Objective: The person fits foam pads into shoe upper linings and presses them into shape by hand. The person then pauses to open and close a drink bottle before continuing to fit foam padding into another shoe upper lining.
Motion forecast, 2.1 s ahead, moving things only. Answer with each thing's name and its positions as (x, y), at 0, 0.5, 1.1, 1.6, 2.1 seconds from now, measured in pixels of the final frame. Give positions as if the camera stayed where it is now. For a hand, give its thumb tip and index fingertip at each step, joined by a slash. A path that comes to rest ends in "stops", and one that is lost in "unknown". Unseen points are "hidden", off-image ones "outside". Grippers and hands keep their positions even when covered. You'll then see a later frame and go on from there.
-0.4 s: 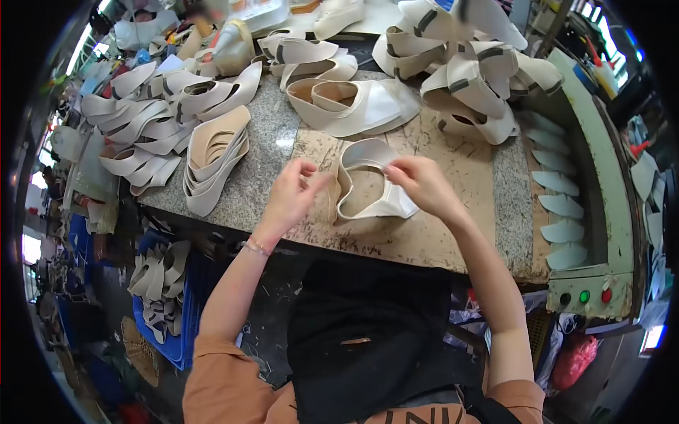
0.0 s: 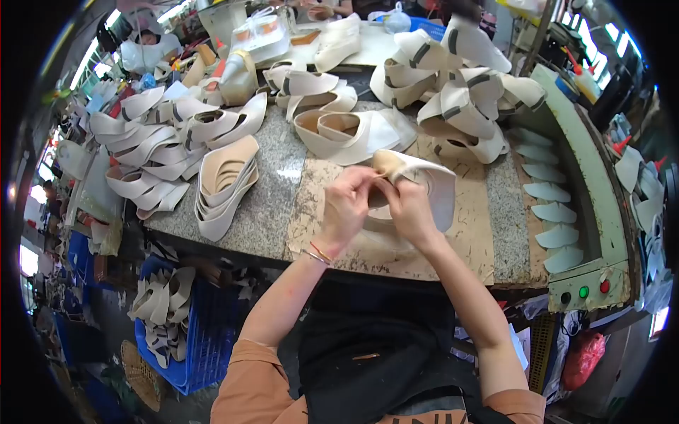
cream shoe upper with tan lining: (416, 189) (413, 187) (402, 270) (448, 216) (455, 211)
left hand: (359, 176)/(368, 171) (399, 120)/(405, 136) (415, 275)/(398, 255) (404, 230)/(404, 227) (414, 228)/(408, 217)
right hand: (379, 188)/(380, 184) (461, 205)/(431, 197) (432, 280)/(434, 266) (435, 243)/(433, 237) (431, 235)/(435, 225)

